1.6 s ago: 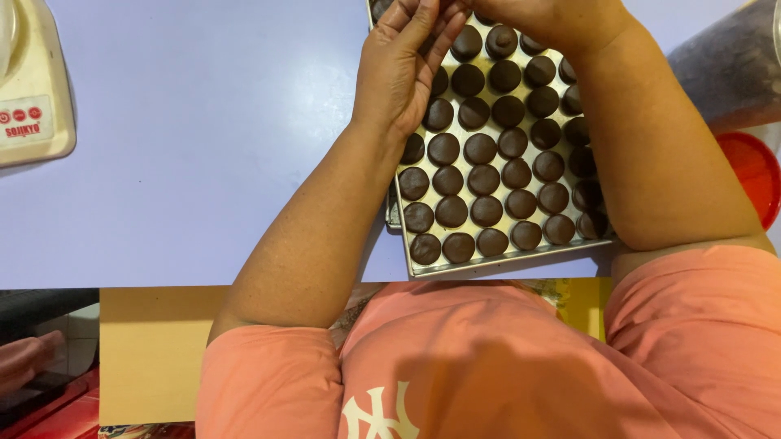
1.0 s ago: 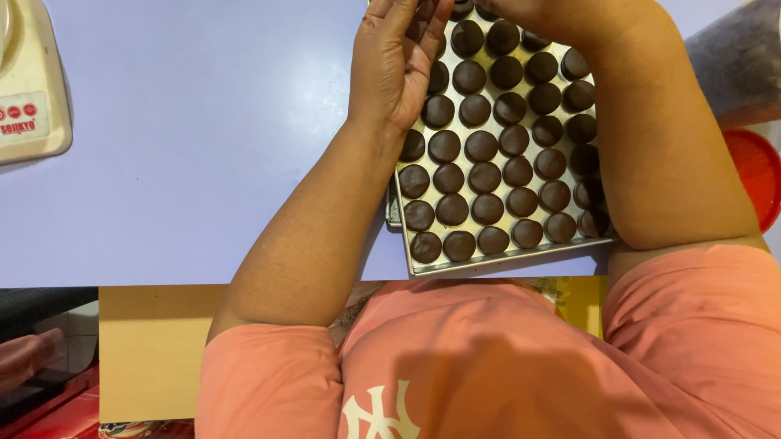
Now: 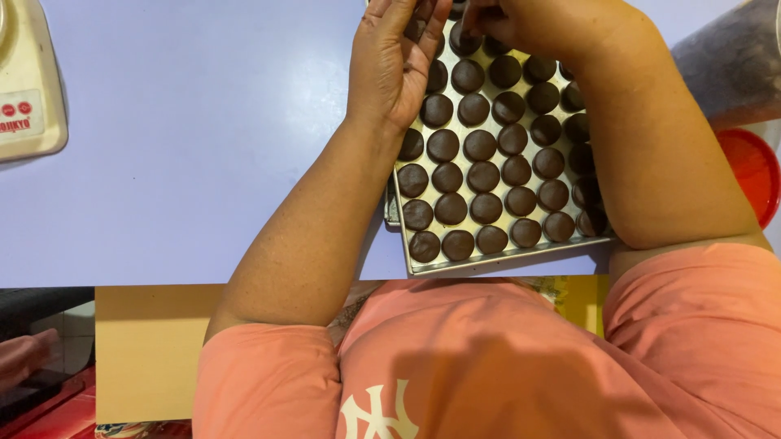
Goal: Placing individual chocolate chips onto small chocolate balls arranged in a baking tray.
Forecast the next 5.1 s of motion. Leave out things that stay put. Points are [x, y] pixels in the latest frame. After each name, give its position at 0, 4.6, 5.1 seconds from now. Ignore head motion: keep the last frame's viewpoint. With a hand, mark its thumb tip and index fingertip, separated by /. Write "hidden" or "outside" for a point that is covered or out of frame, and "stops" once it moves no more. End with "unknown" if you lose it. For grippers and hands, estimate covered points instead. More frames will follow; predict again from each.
handful of chocolate chips: [417, 22] [470, 209] [476, 215]
chocolate chip: [465, 35] [485, 52] [485, 52]
left hand: outside [456, 169]/[486, 168] [468, 172]/[499, 173]

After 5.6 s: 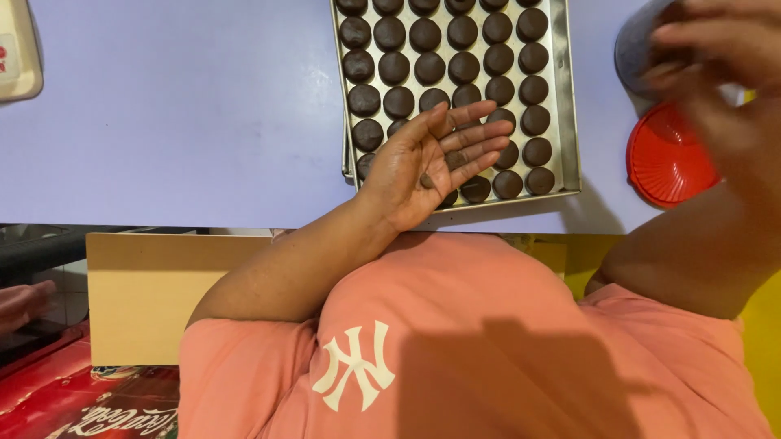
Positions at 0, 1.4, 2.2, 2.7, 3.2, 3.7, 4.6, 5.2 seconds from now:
handful of chocolate chips: [449, 162] [430, 162] [411, 157] [411, 157] [411, 154] [411, 160] stops
chocolate chip: hidden hidden [555, 20] [540, 21] stops
left hand: [445, 105]/[491, 108] [426, 109]/[461, 116] [405, 110]/[451, 108] [407, 108]/[453, 107] [404, 108]/[449, 107] [405, 111]/[442, 109] [404, 111]/[451, 110] [406, 109]/[454, 108]
right hand: [674, 60]/[669, 32] [482, 133]/[443, 120] [555, 26]/[554, 16] [556, 30]/[536, 9] [550, 12]/outside [440, 124]/[427, 122] [457, 115]/[446, 118] [470, 131]/[461, 126]

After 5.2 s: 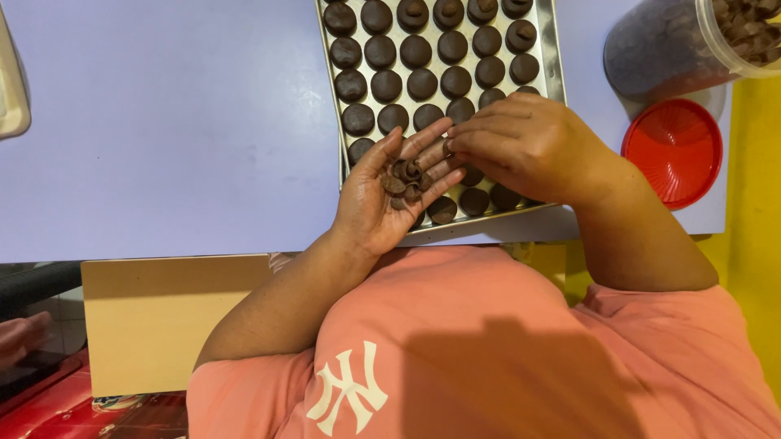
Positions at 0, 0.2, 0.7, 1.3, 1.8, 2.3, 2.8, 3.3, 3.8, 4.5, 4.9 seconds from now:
handful of chocolate chips: [405, 180] [402, 182] [399, 181] [396, 179] [357, 163] [363, 171] [387, 179] [391, 181] stops
chocolate chip: [448, 148] [507, 40] [490, 41] stops
left hand: [399, 129]/[447, 123] [394, 129]/[445, 123] [390, 128]/[441, 121] [385, 126]/[437, 117] [328, 109]/[385, 82] [341, 118]/[396, 94] [371, 124]/[427, 108] [381, 129]/[432, 119] stops
right hand: [465, 147]/[456, 143] [509, 47]/[507, 29] [501, 45]/[489, 35] [501, 33]/[491, 33] [475, 191]/[441, 200] [449, 219]/[447, 217] [472, 140]/[472, 133] [486, 63]/[488, 62] [469, 59]/[485, 47] [479, 17]/outside [484, 2]/outside

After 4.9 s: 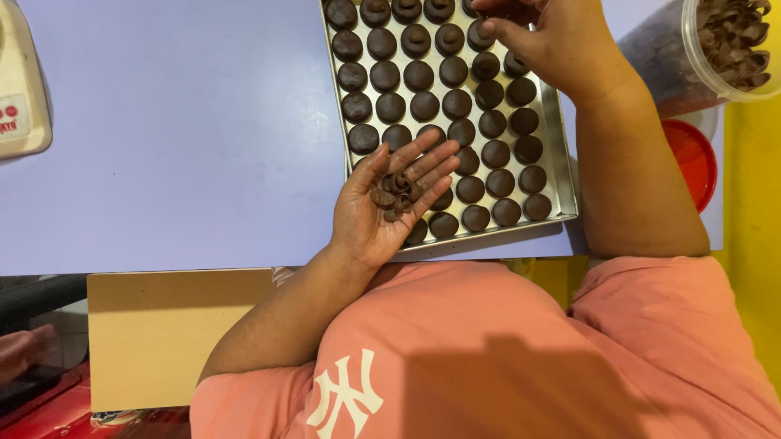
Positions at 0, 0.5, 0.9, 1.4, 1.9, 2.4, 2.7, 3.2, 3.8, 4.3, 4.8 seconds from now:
left hand: [386, 145]/[435, 137] [386, 145]/[435, 138] [386, 145]/[435, 137] [385, 145]/[434, 138] [383, 143]/[433, 136] [372, 140]/[416, 145] [371, 138]/[423, 132] [374, 139]/[419, 146] [378, 140]/[436, 135] stops
right hand: [482, 26]/[479, 4] [479, 53]/[462, 43] [459, 70]/[446, 62] [460, 65]/[452, 67] [467, 59]/[453, 58] [411, 175]/[383, 178] [419, 167]/[393, 166] [420, 168]/[398, 154] [431, 71]/[421, 63] [434, 60]/[425, 59] [428, 67]/[423, 70]

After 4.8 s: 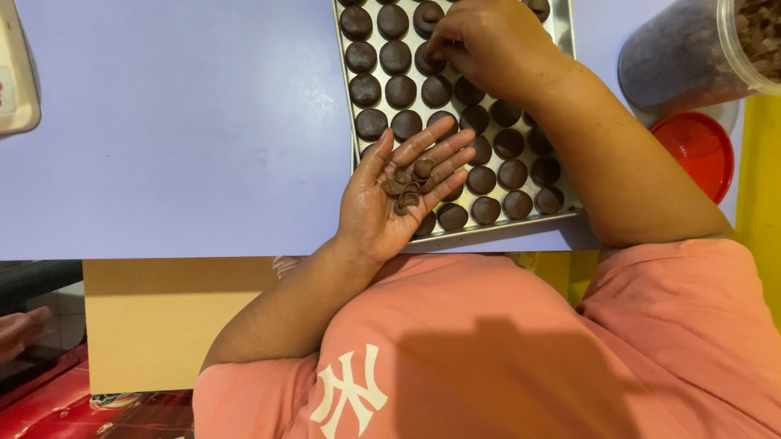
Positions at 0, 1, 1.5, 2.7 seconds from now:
chocolate chip: hidden hidden [423, 143] [394, 19]
left hand: [391, 130]/[450, 124] [386, 129]/[436, 130] [386, 130]/[437, 133] [390, 133]/[452, 128]
right hand: [440, 50]/[435, 54] [425, 121]/[413, 123] [443, 130]/[454, 144] [401, 23]/[390, 13]

